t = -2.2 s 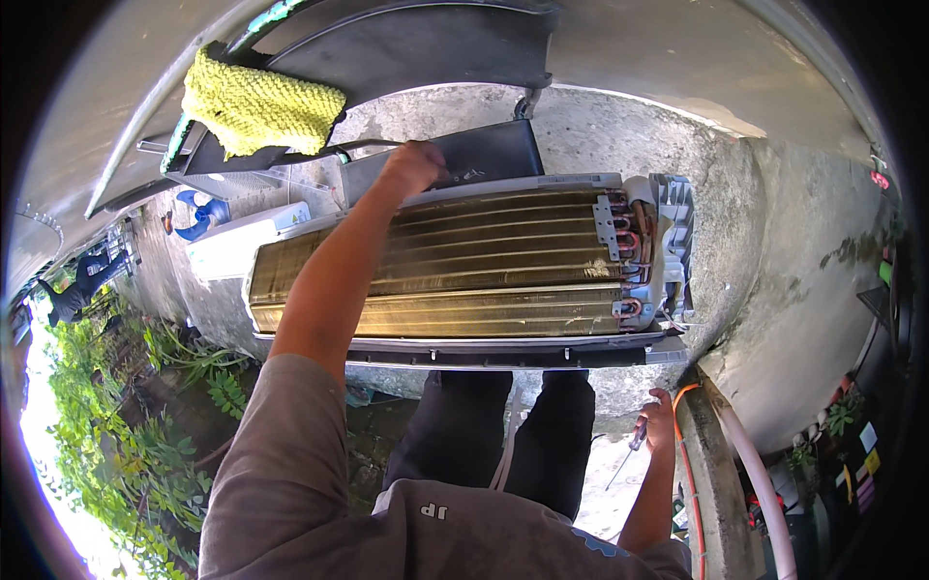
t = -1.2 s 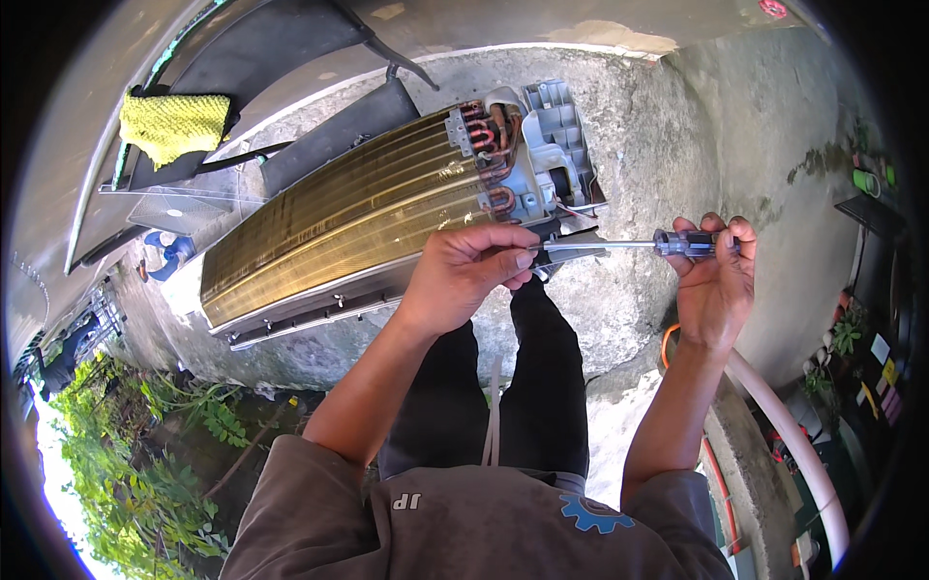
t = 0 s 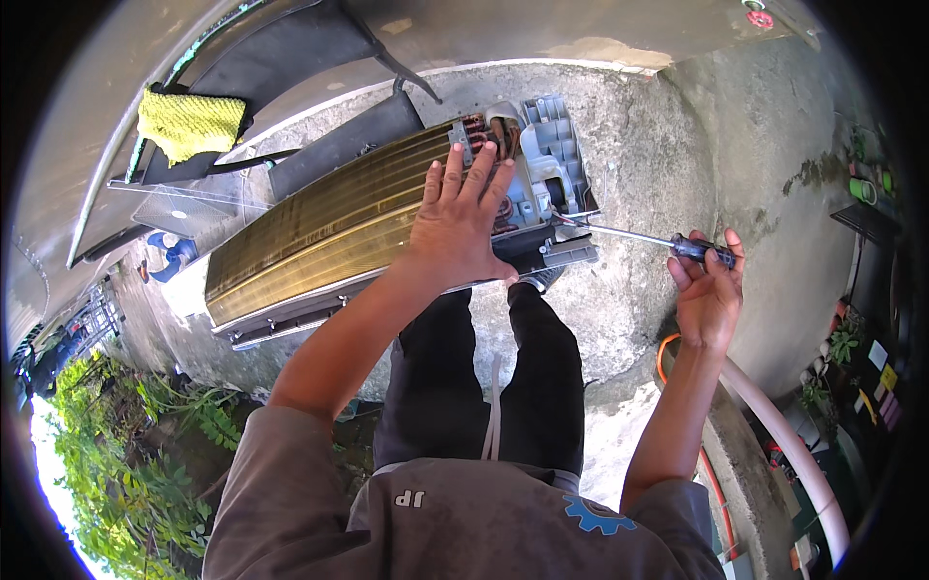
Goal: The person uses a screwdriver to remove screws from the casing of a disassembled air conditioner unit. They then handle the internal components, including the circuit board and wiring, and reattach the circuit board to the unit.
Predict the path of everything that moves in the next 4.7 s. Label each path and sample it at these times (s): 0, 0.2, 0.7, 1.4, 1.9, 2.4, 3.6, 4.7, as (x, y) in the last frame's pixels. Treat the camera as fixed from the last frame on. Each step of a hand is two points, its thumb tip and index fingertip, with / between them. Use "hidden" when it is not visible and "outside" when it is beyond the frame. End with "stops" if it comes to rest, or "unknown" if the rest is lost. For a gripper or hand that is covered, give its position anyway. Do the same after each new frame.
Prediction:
screwdriver with dark handle: (672, 244) (667, 237) (642, 221) (617, 227) (600, 225) (543, 241) (570, 262) (590, 260)
left hand: (511, 268)/(506, 162) (512, 255)/(509, 165) (497, 266)/(524, 210) (493, 263)/(510, 226) (493, 262)/(511, 223) (495, 257)/(516, 219) (503, 255)/(526, 218) (509, 261)/(522, 204)
right hand: (712, 252)/(727, 230) (710, 247)/(731, 222) (680, 229)/(716, 196) (635, 238)/(671, 202) (615, 239)/(645, 202) (565, 265)/(579, 226) (582, 286)/(596, 264) (614, 286)/(625, 259)

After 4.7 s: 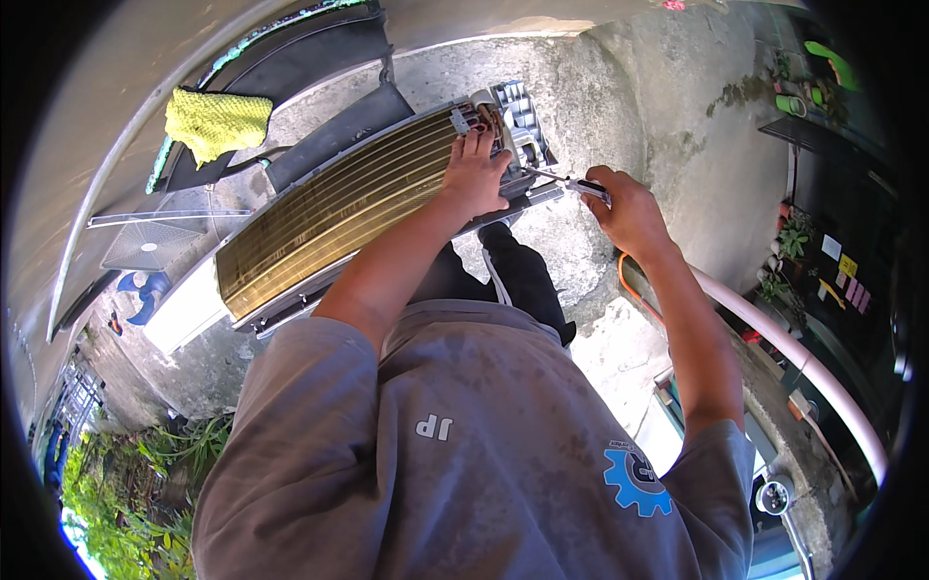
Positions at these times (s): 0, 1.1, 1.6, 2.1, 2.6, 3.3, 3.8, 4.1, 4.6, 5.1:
screwdriver with dark handle: (572, 184) (586, 192) (593, 186) (594, 184) (596, 179) (591, 183) (587, 182) (593, 182) (574, 180) (570, 179)
left hand: (504, 200)/(507, 157) (515, 182)/(506, 174) (519, 187)/(511, 176) (522, 190)/(519, 171) (496, 194)/(490, 134) (489, 198)/(493, 154) (494, 198)/(492, 158) (496, 195)/(492, 161) (500, 195)/(495, 163) (500, 195)/(501, 164)
right hand: (591, 197)/(594, 180) (604, 206)/(609, 190) (611, 198)/(617, 182) (617, 191)/(623, 179) (618, 186)/(622, 175) (609, 192)/(616, 183) (605, 191)/(611, 181) (610, 189)/(617, 180) (587, 188)/(595, 176) (583, 187)/(591, 175)

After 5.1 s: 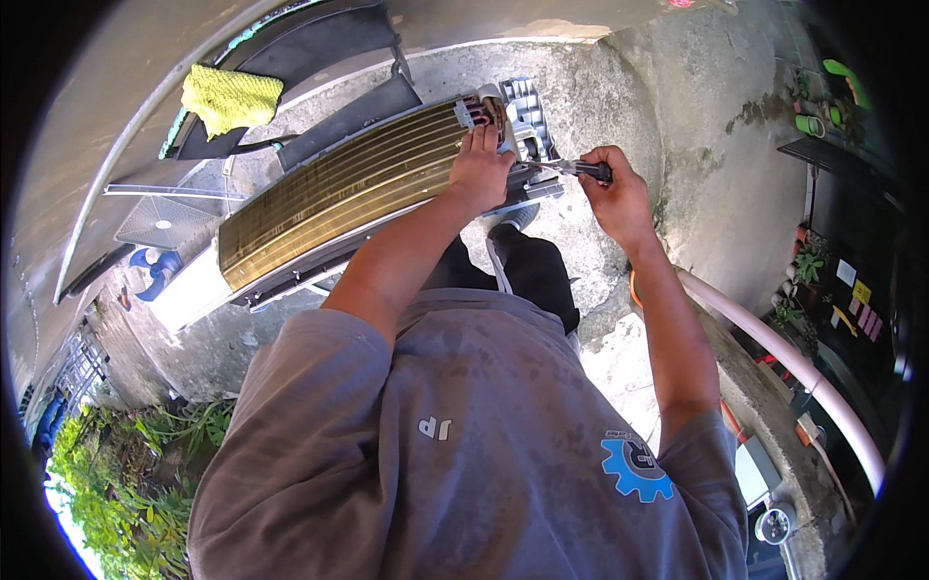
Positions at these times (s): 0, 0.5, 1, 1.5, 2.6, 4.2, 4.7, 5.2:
screwdriver with dark handle: (569, 167) (550, 167) (556, 165) (549, 166) (539, 162) (548, 141) (542, 162) (543, 151)
left hand: (502, 187)/(504, 156) (502, 187)/(511, 157) (505, 184)/(514, 157) (505, 183)/(515, 158) (505, 182)/(516, 157) (393, 322)/(378, 316) (449, 380)/(442, 378) (437, 382)/(430, 381)
right hand: (582, 175)/(591, 162) (571, 178)/(578, 167) (573, 172)/(582, 163) (554, 173)/(572, 156) (540, 163)/(561, 150) (553, 146)/(559, 130) (532, 152)/(535, 121) (547, 140)/(548, 118)

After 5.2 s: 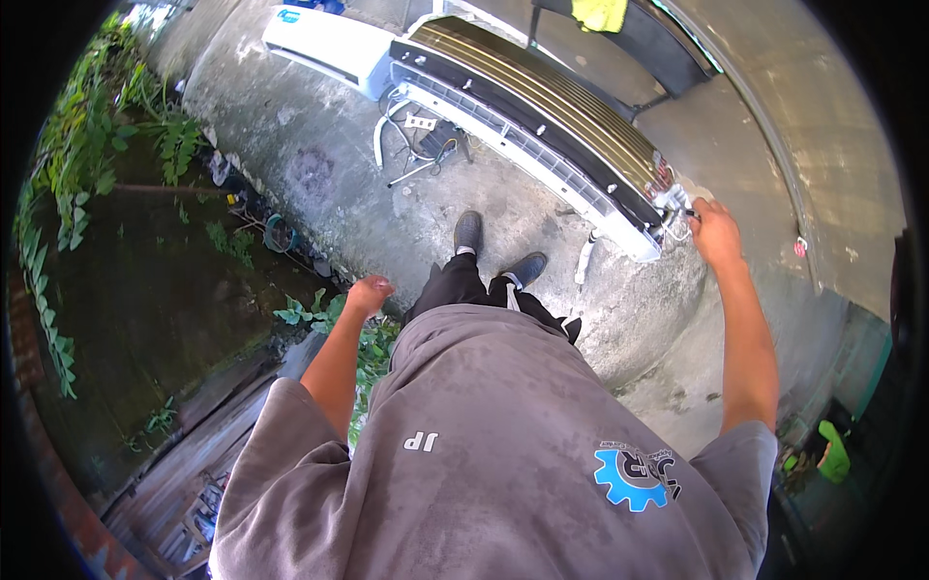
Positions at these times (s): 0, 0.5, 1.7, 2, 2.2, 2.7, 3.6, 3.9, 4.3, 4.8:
screwdriver with dark handle: (691, 213) (696, 209) (708, 173) (635, 126) (607, 114) (570, 93) stops
left hand: (393, 289)/(385, 285) (384, 318)/(378, 314) (364, 253)/(359, 250) (375, 250)/(367, 249) (376, 268)/(368, 268) (392, 290)/(383, 293) (381, 270)/(378, 272) (354, 262)/(355, 260) (328, 300)/(325, 295) (414, 210)/(411, 208)
right hand: (690, 216)/(702, 208) (691, 213)/(704, 209) (715, 180)/(717, 184) (645, 145)/(647, 140) (613, 128)/(615, 123) (580, 108)/(581, 96) (627, 106)/(630, 105) (611, 144)/(613, 140) (499, 209)/(502, 203) (450, 265)/(458, 245)

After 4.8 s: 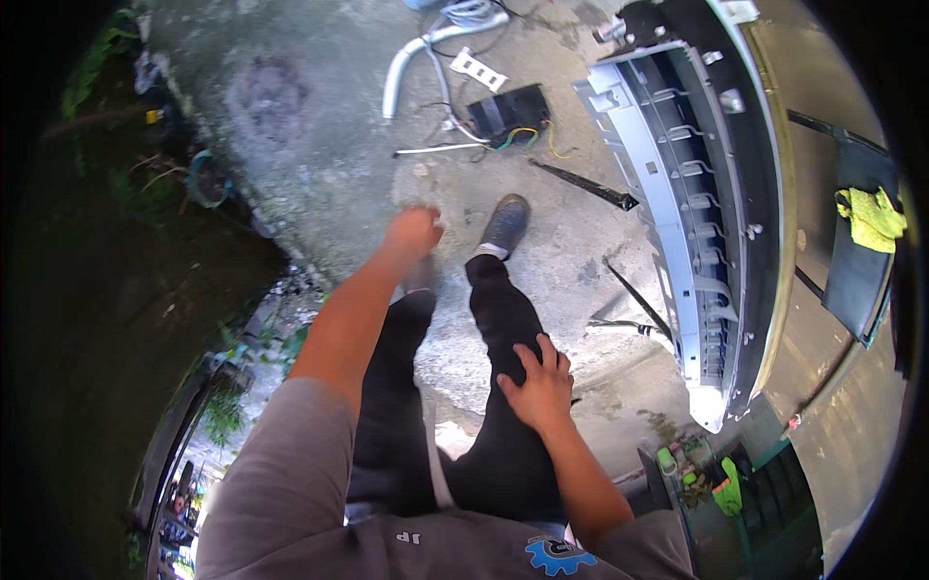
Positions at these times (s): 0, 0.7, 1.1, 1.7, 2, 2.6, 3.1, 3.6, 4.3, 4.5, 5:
black circuit board box with wiring: (509, 116) (516, 124) (441, 117) hidden hidden outside (696, 510) (711, 457) (753, 392) (748, 385) (745, 386)
wire lead with white connector: hidden hidden hidden hidden hidden hidden (755, 461) (766, 432) (778, 387) (776, 380) (786, 370)
left hand: (440, 228)/(433, 219) (486, 125)/(484, 112) (377, 134)/(394, 111) unknown
right hand: (504, 380)/(520, 348) (517, 383)/(530, 355) (488, 385)/(502, 362) (509, 422)/(523, 400) outside/(675, 539) (653, 573)/(685, 524) (664, 523)/(665, 492) (686, 468)/(683, 446) (736, 391)/(728, 374) (731, 385)/(723, 370) (727, 389)/(721, 376)

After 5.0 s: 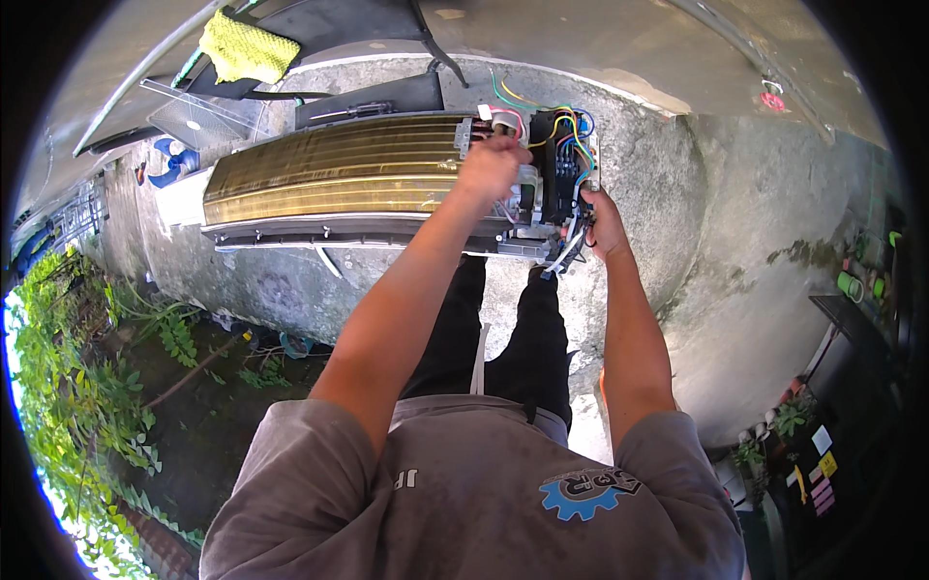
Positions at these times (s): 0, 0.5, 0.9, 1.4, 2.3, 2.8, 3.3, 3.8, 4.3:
black circuit board box with wiring: (563, 171) (544, 175) (542, 173) (541, 175) (532, 171) (532, 166) (533, 171) (541, 171) (552, 168)
left hand: (526, 155)/(524, 151) (513, 179)/(498, 160) (524, 177)/(511, 136) (523, 177)/(512, 135) (520, 170)/(508, 129) (517, 169)/(505, 131) (522, 174)/(511, 132) (529, 175)/(517, 138) (543, 163)/(531, 126)
right hand: (584, 190)/(573, 185) (559, 198)/(570, 177) (570, 221)/(563, 208) (575, 204)/(563, 201) (546, 237)/(540, 238) (536, 242)/(544, 227) (549, 242)/(557, 207) (563, 243)/(559, 216) (581, 199)/(566, 223)

